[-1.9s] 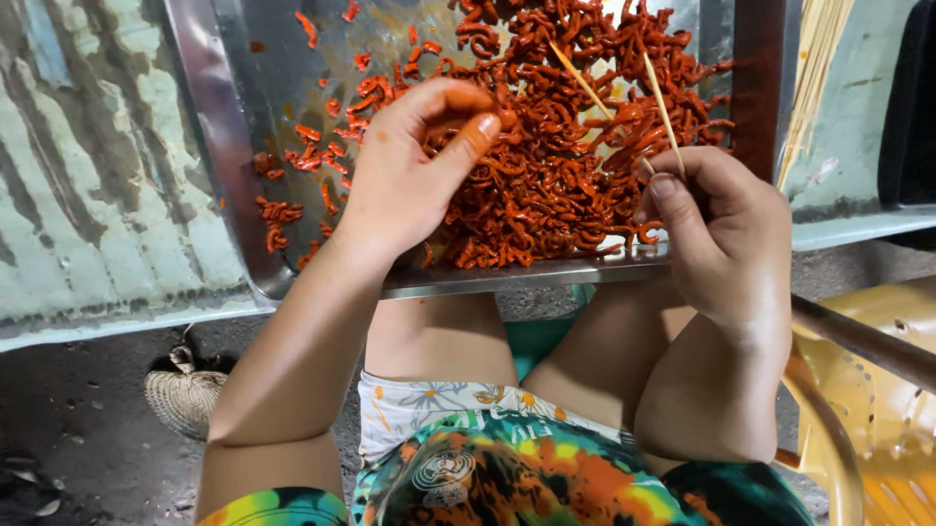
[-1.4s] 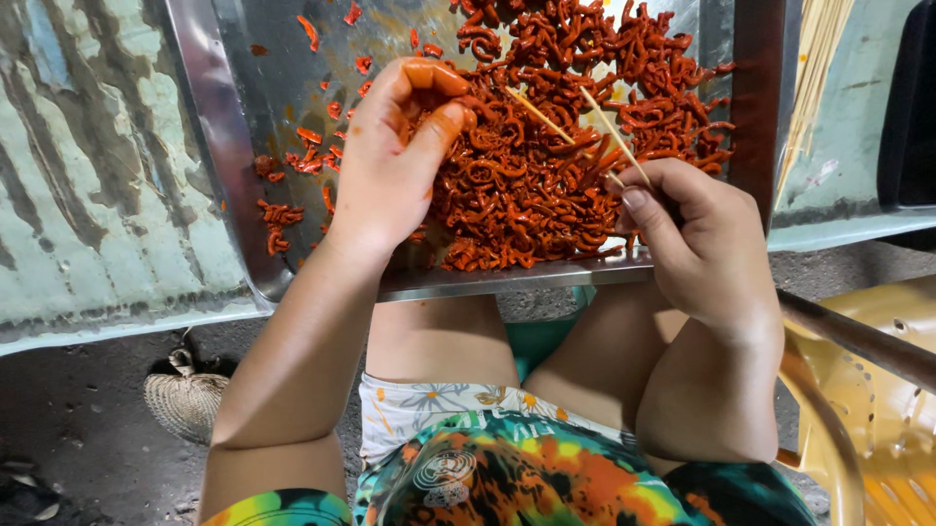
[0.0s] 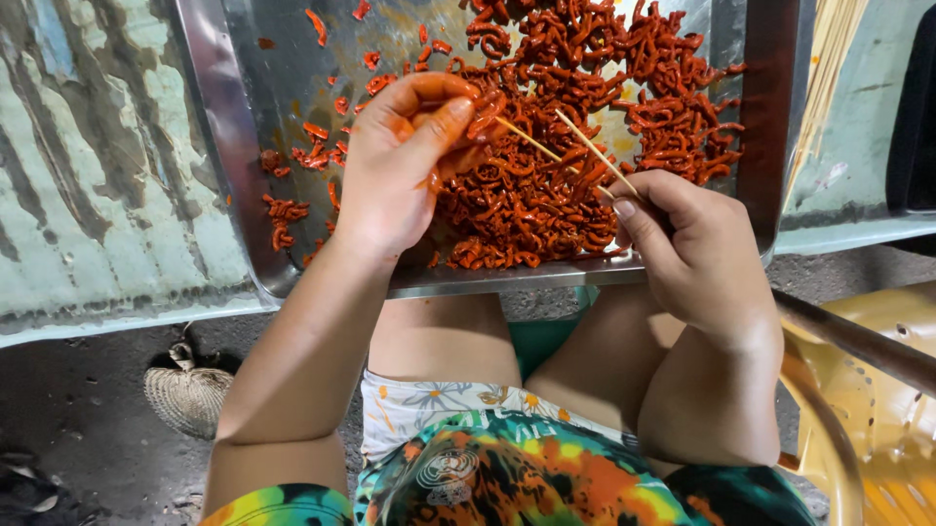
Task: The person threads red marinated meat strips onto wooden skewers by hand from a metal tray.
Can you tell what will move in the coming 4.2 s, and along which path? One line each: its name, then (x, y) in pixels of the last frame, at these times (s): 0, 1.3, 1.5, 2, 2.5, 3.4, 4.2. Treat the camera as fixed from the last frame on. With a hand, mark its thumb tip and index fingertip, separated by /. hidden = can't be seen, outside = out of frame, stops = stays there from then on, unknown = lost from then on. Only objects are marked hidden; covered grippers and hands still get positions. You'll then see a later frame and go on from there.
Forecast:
red marinated meat strip: (484, 117) (492, 116) (501, 124) (485, 114) (486, 116) (535, 143) hidden
left hand: (458, 108)/(463, 91) (478, 128)/(474, 106) (488, 138)/(489, 117) (430, 105)/(441, 79) (447, 107)/(432, 69) (538, 165)/(536, 116) (565, 178)/(556, 112)
right hand: (619, 204)/(613, 197) (610, 207)/(606, 198) (606, 210)/(599, 204) (609, 206)/(602, 195) (605, 206)/(599, 197) stops

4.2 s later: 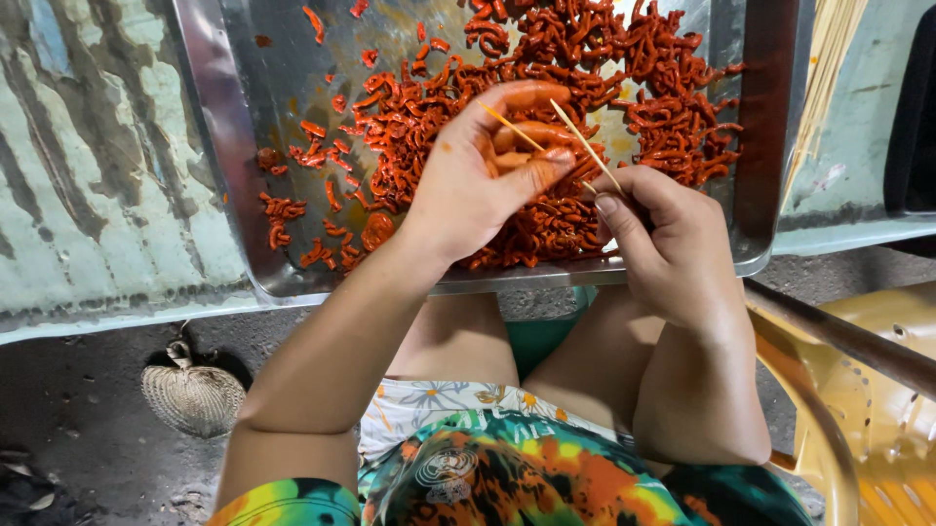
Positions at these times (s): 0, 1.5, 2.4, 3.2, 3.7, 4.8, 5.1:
wooden skewer threaded with red meat: (567, 169) (580, 155) (560, 189) (567, 183) (577, 173) (568, 178) (567, 180)
bare wooden skewer: (611, 177) (623, 168) (602, 197) (610, 192) (630, 188) (622, 192) (622, 192)
red marinated meat strip: hidden (458, 132) (462, 132) (479, 135) (497, 121) (481, 125) (485, 131)
left hand: (566, 177)/(557, 111) (446, 138)/(450, 122) (457, 142)/(448, 101) (463, 149)/(458, 128) (456, 151)/(454, 122) (447, 127)/(429, 78) (458, 133)/(442, 87)
right hand: (600, 202)/(596, 193) (619, 187)/(610, 178) (600, 213)/(597, 199) (605, 205)/(604, 197) (613, 200)/(606, 191) (606, 203)/(600, 194) (604, 205)/(598, 194)

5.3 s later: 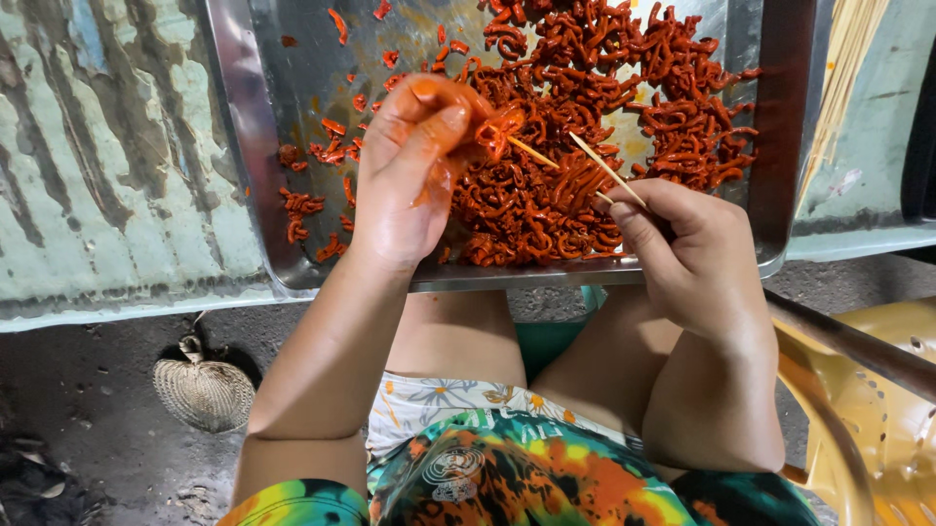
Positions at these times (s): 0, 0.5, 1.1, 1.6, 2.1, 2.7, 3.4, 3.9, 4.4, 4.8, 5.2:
wooden skewer threaded with red meat: (581, 181) (583, 176) (594, 161) (580, 169) (556, 180) (558, 184) (555, 180) (550, 181) (558, 171) (558, 169) (590, 134)
bare wooden skewer: (636, 196) (636, 190) (656, 183) (641, 187) (616, 196) (616, 199) (614, 198) (608, 195) (616, 191) (617, 188) (648, 166)
red marinated meat strip: (499, 131) (519, 127) hidden hidden hidden hidden hidden hidden hidden hidden hidden
red marinated meat strip: hidden hidden hidden (472, 159) (472, 141) (477, 150) (528, 159) (529, 165) hidden hidden hidden
left hand: (465, 121)/(465, 99) (501, 140)/(503, 117) (512, 196)/(503, 181) (466, 164)/(470, 149) (450, 150)/(451, 123) (468, 158)/(466, 132) (521, 175)/(516, 137) (545, 182)/(529, 135) (556, 186)/(532, 117) (570, 185)/(542, 114) (545, 198)/(522, 114)
right hand: (619, 207)/(614, 197) (620, 204)/(618, 193) (638, 195)/(632, 185) (624, 200)/(620, 192) (608, 211)/(602, 195) (609, 213)/(602, 196) (602, 211)/(598, 196) (599, 210)/(595, 196) (603, 205)/(600, 189) (603, 203)/(599, 189) (622, 190)/(602, 193)

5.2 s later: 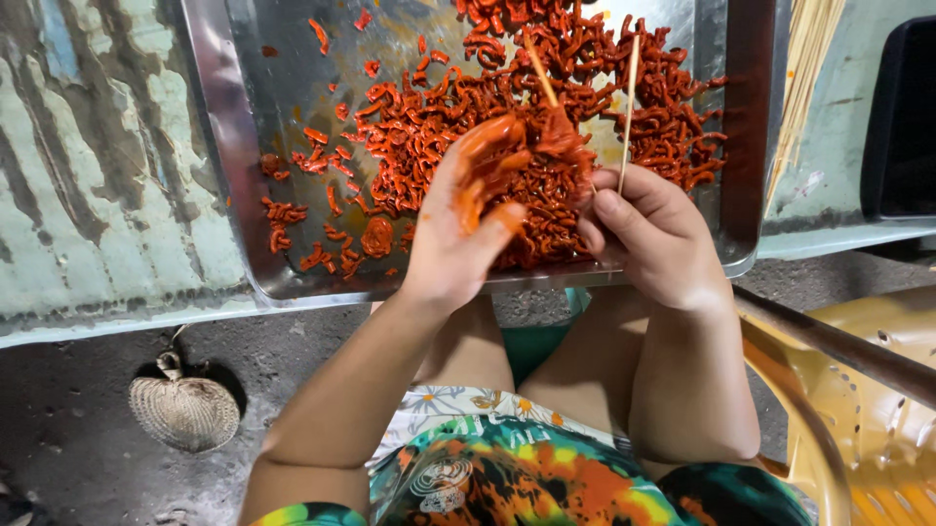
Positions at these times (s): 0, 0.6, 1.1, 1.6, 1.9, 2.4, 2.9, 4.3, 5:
wooden skewer threaded with red meat: (566, 140) (553, 152) (522, 158) (537, 161) (559, 135) (545, 148) (619, 102) (620, 106) (612, 113)
bare wooden skewer: (623, 169) (602, 172) (696, 147) (624, 198) (644, 185) (641, 188) (704, 170) (706, 176) (700, 181)
left hand: (525, 203)/(500, 122) (529, 157)/(524, 120) (501, 160)/(487, 120) (510, 166)/(502, 121) (486, 143)/(497, 107) (518, 141)/(510, 124) (439, 168)/(387, 107) (451, 183)/(449, 166) (413, 132)/(408, 122)
right hand: (599, 194)/(580, 197) (604, 200)/(571, 207) (649, 173)/(631, 153) (581, 220)/(569, 214) (591, 208)/(577, 198) (590, 205)/(577, 193) (645, 173)/(633, 172) (646, 178)/(639, 170) (641, 185)/(632, 175)

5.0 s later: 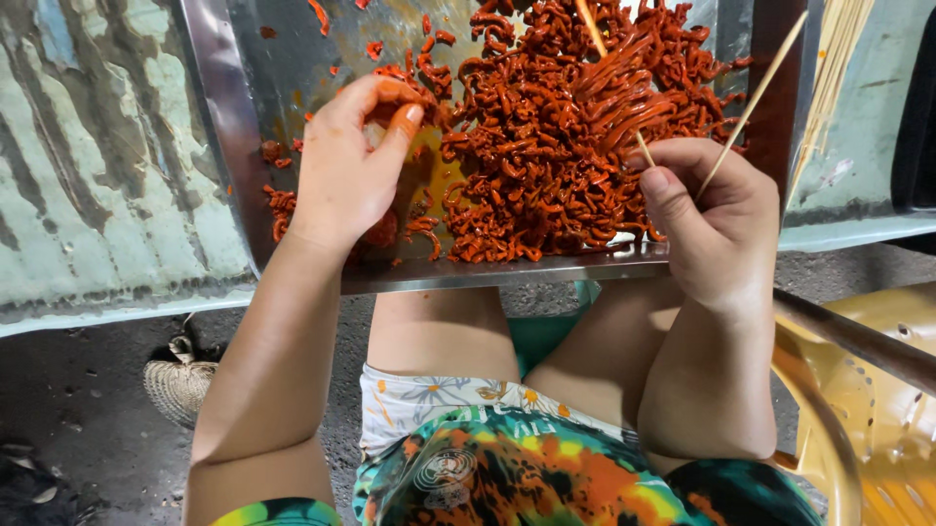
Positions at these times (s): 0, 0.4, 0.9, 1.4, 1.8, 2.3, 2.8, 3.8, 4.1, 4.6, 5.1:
wooden skewer threaded with red meat: (622, 95) (613, 95) (616, 99) (547, 158) (541, 163) (542, 161) (534, 160) (551, 139) (553, 137) (655, 92) (711, 71)
bare wooden skewer: (714, 168) (707, 171) (710, 172) (646, 200) (640, 202) (641, 196) (637, 191) (655, 179) (658, 181) (755, 176) (796, 171)
red marinated meat strip: hidden hidden (497, 148) (461, 117) (456, 106) (492, 123) (511, 136) hidden hidden hidden hidden
left hand: (414, 115)/(408, 105) (421, 145)/(416, 129) (509, 153)/(503, 143) (440, 114)/(453, 90) (423, 109)/(430, 84) (474, 132)/(485, 116) (511, 141)/(504, 113) (311, 209)/(295, 183) (438, 233)/(393, 174) (563, 178)/(550, 61) (515, 176)/(526, 107)
right hand: (650, 172)/(641, 162) (644, 174)/(635, 164) (647, 175)/(637, 165) (601, 211)/(596, 194) (596, 214)/(591, 199) (594, 214)/(591, 200) (592, 210)/(586, 199) (602, 198)/(596, 187) (605, 196)/(596, 184) (688, 177)/(678, 174) (727, 164)/(718, 161)

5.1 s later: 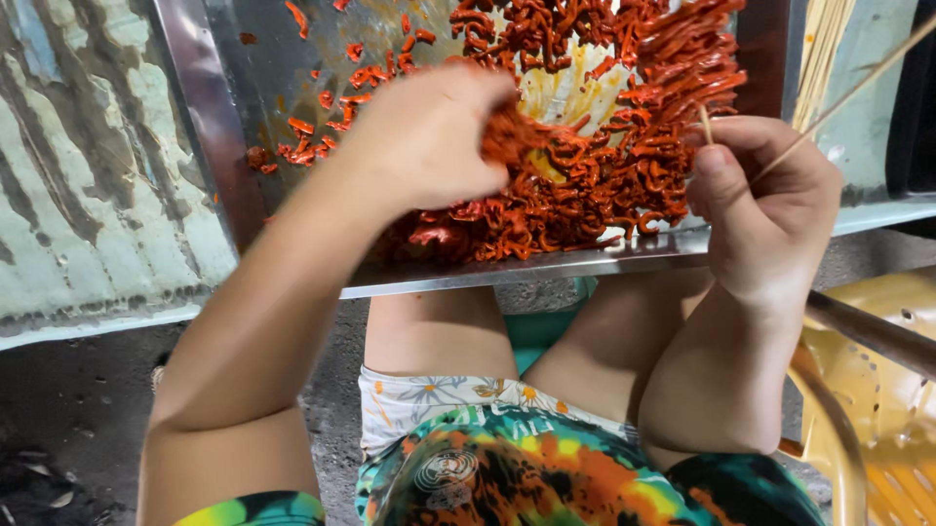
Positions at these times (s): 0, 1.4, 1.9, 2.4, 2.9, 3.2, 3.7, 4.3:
wooden skewer threaded with red meat: (692, 58) (629, 77) (607, 84) (598, 99) (594, 95) (592, 95) (588, 97) (563, 120)
bare wooden skewer: (780, 158) (722, 162) (702, 164) (697, 169) (692, 163) (689, 164) (690, 166) (664, 182)
left hand: (500, 169)/(509, 100) (436, 169)/(435, 150) (381, 156)/(380, 134) (373, 83)/(357, 71) (355, 154)/(367, 127) (445, 135)/(443, 127) (465, 127)/(458, 115) (433, 101)/(431, 77)
right hand: (710, 152)/(702, 149) (659, 158)/(653, 147) (641, 163)/(633, 152) (634, 169)/(628, 154) (630, 170)/(622, 158) (627, 171)/(620, 157) (628, 173)/(620, 159) (609, 187)/(603, 173)

